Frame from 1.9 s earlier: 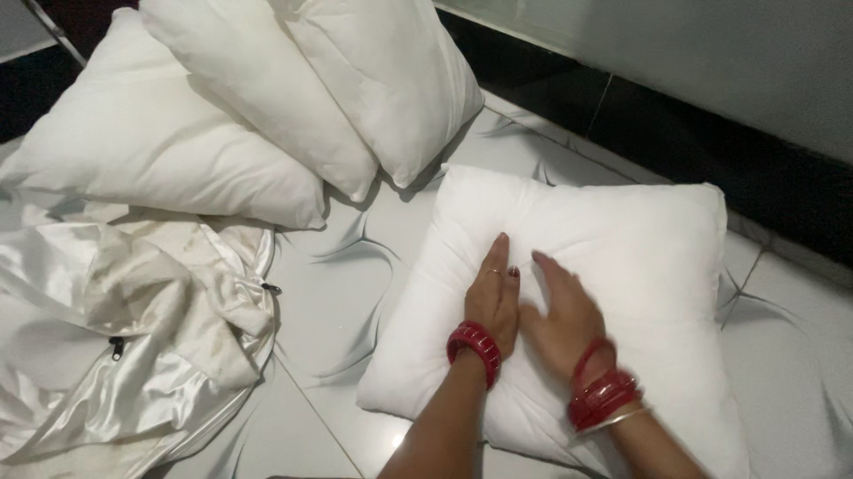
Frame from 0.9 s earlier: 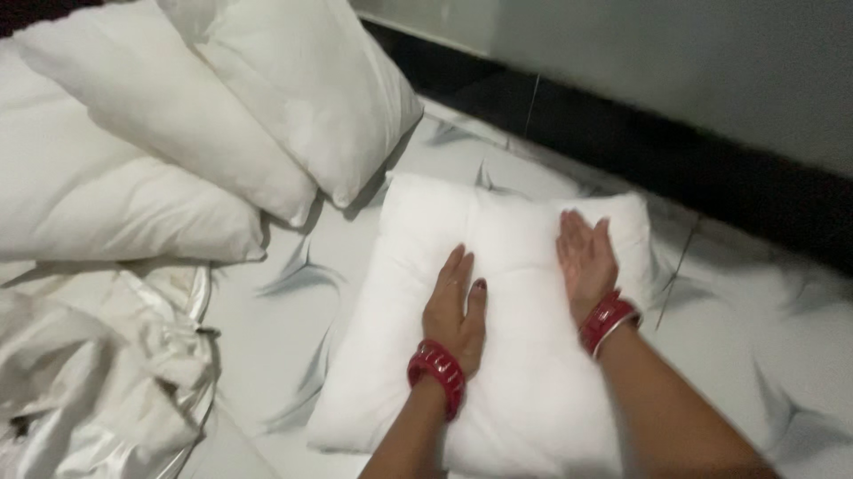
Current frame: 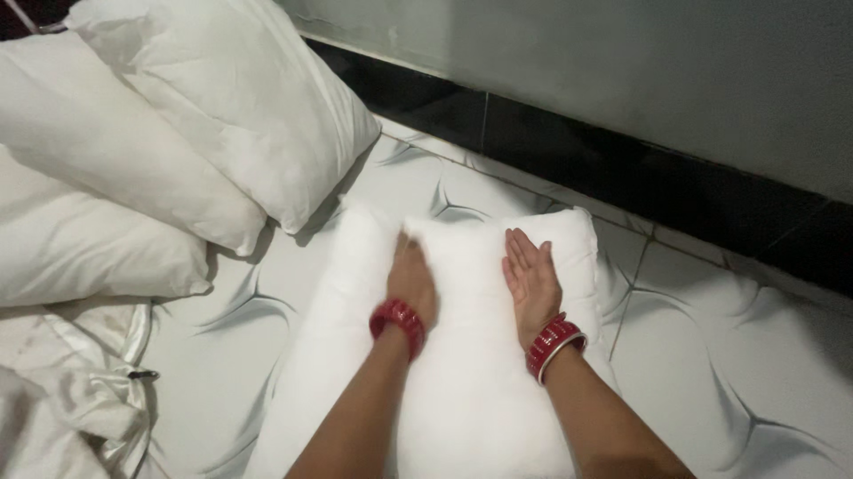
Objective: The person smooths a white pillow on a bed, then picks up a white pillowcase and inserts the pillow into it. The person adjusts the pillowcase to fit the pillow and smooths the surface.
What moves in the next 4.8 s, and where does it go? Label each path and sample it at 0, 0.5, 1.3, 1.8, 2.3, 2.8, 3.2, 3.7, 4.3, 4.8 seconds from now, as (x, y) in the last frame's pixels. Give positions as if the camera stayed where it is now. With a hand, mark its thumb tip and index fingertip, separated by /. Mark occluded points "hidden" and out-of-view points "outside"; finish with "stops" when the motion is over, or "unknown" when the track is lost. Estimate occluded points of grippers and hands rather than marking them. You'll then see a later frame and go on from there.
left hand: (420, 219)/(402, 199) (368, 202)/(362, 193) (428, 271)/(409, 238) (424, 267)/(408, 236) (424, 269)/(411, 239) (442, 271)/(421, 237) (441, 257)/(451, 301) (450, 263)/(458, 302) (434, 320)/(441, 359) (391, 346)/(394, 397)
right hand: (549, 241)/(519, 231) (523, 246)/(510, 232) (523, 236)/(507, 220) (576, 214)/(562, 212) (622, 218)/(573, 213) (511, 263)/(503, 246) (481, 285)/(484, 262) (487, 325)/(481, 363) (481, 334)/(477, 370) (480, 353)/(481, 389)

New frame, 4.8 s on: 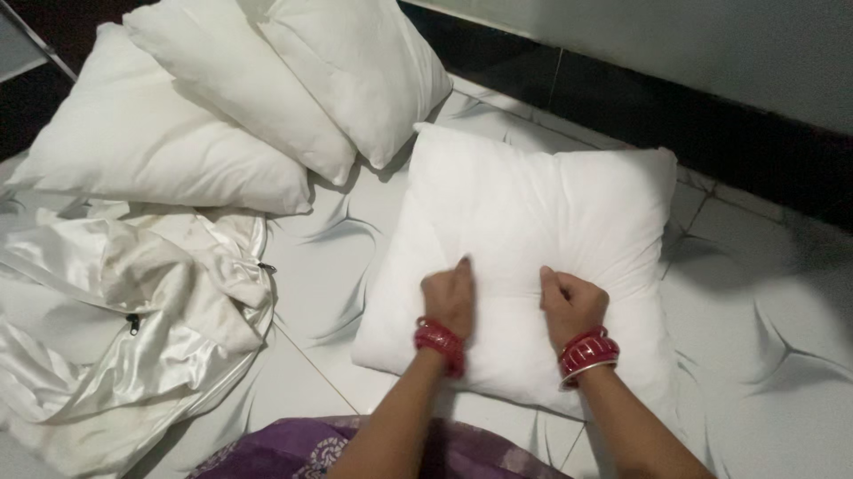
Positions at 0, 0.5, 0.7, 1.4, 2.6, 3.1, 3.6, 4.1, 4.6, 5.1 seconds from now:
left hand: (467, 255)/(466, 297) (460, 262)/(464, 296) (444, 242)/(449, 281) (413, 266)/(416, 296) (482, 226)/(489, 266) (511, 251)/(512, 286) (567, 286)/(564, 318) (571, 259)/(583, 304) (540, 212)/(550, 242) (554, 230)/(559, 257)
right hand: (543, 266)/(541, 296) (483, 277)/(483, 307) (482, 285)/(484, 315) (457, 268)/(465, 303) (550, 241)/(549, 274) (575, 258)/(562, 288) (603, 268)/(592, 296) (634, 295)/(608, 325) (633, 290)/(612, 313) (587, 172)/(579, 196)

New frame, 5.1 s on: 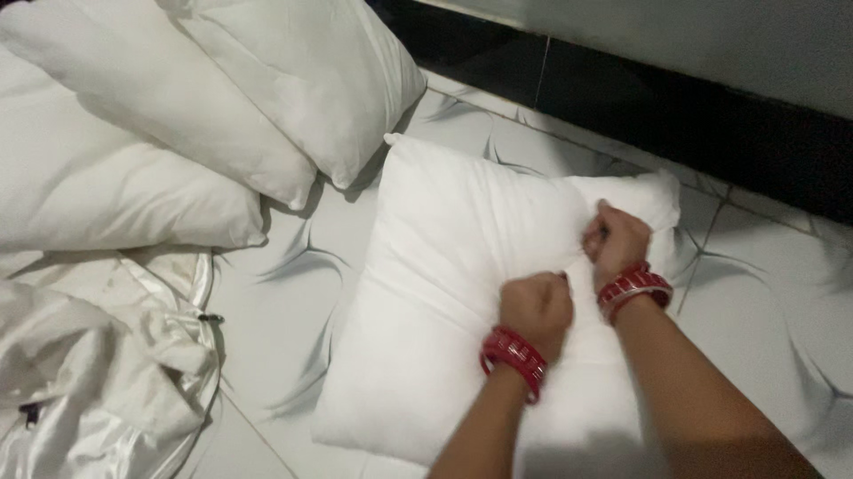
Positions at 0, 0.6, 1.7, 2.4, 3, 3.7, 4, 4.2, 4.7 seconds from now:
left hand: (562, 277)/(569, 308) (505, 204)/(517, 236) (483, 211)/(463, 184) (539, 221)/(526, 191) (468, 201)/(465, 176) (470, 253)/(439, 220) (497, 243)/(467, 201) (529, 274)/(504, 212) (512, 272)/(495, 231)
right hand: (593, 200)/(586, 229) (582, 202)/(570, 233) (521, 192)/(551, 145) (556, 221)/(580, 191) (604, 217)/(615, 193) (634, 276)/(653, 248) (554, 303)/(566, 258) (550, 291)/(561, 249) (546, 330)/(560, 275)

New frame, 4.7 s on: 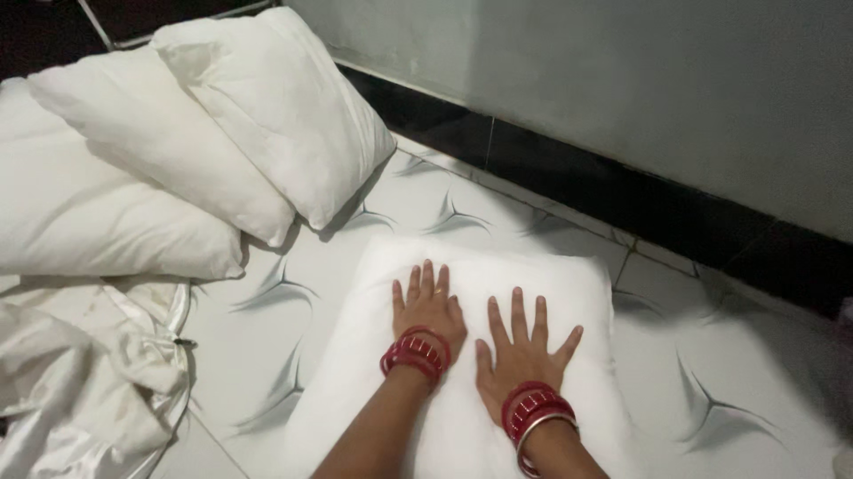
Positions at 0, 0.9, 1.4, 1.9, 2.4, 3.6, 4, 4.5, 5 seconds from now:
white square pillow: (473, 373) (473, 373) (473, 373) (473, 373) (473, 373) (473, 373) (473, 373) (473, 334) (474, 306)
left hand: (455, 297)/(442, 262) (418, 297)/(392, 251) (449, 324)/(424, 278) (441, 323)/(418, 276) (440, 323)/(416, 277) (414, 234)/(397, 196) (413, 261)/(391, 236) (403, 270)/(358, 240) (491, 300)/(490, 256)
right hand: (481, 343)/(493, 298) (479, 354)/(493, 306) (478, 326)/(493, 287) (485, 276)/(491, 251) (543, 271)/(554, 255) (476, 315)/(494, 273) (478, 313)/(499, 270) (552, 269)/(581, 255) (488, 305)/(499, 262)

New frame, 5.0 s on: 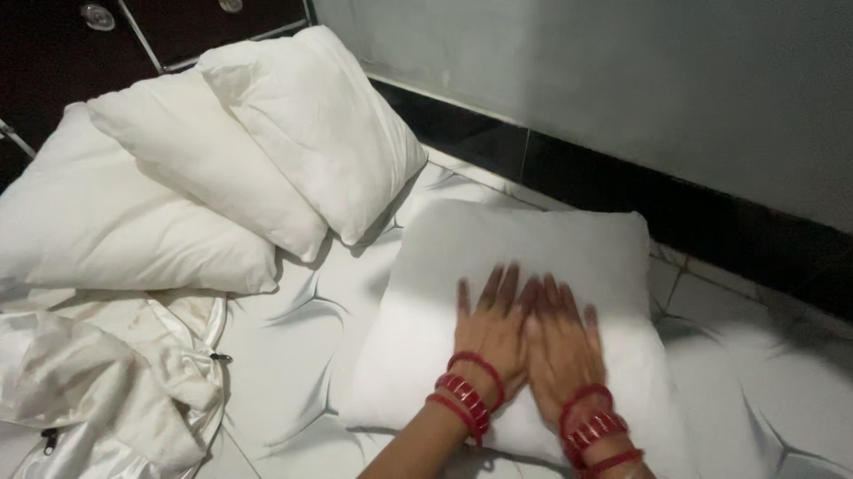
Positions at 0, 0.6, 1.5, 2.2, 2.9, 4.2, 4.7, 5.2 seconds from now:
white square pillow: (517, 333) (518, 341) (507, 323) (552, 343) (563, 289) (571, 303) (561, 299) (561, 291)
left hand: (532, 324)/(531, 277) (419, 331)/(381, 288) (343, 382)/(344, 355) outside/(486, 477) (551, 361)/(565, 272) (412, 241)/(402, 128) (556, 228)/(509, 181) (554, 236)/(518, 165)
right hand: (529, 329)/(540, 283) (573, 375)/(632, 327) (657, 441)/(649, 364) (676, 404)/(624, 303) (588, 365)/(572, 321) (770, 170)/(667, 166) (636, 213)/(661, 135) (668, 219)/(675, 175)

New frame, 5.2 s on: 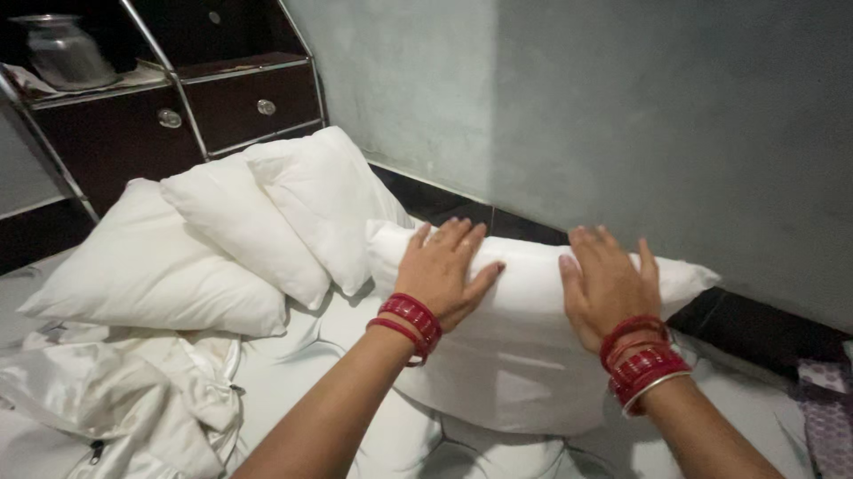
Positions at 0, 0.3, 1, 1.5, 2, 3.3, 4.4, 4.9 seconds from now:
white square pillow: (520, 326) (518, 324) (504, 289) (493, 382) stops
left hand: (497, 274)/(476, 232) (489, 344)/(476, 243) (438, 327)/(456, 298) (499, 309)/(494, 260) (488, 303)/(460, 265) (455, 345)/(427, 311) (454, 346)/(428, 311) (496, 348)/(494, 313)
right hand: (567, 266)/(576, 240) (526, 304)/(564, 244) (563, 309)/(542, 301) (504, 333)/(513, 297) (493, 372)/(505, 331) (472, 296)/(489, 259) (464, 329)/(485, 295) (454, 364)/(478, 317)

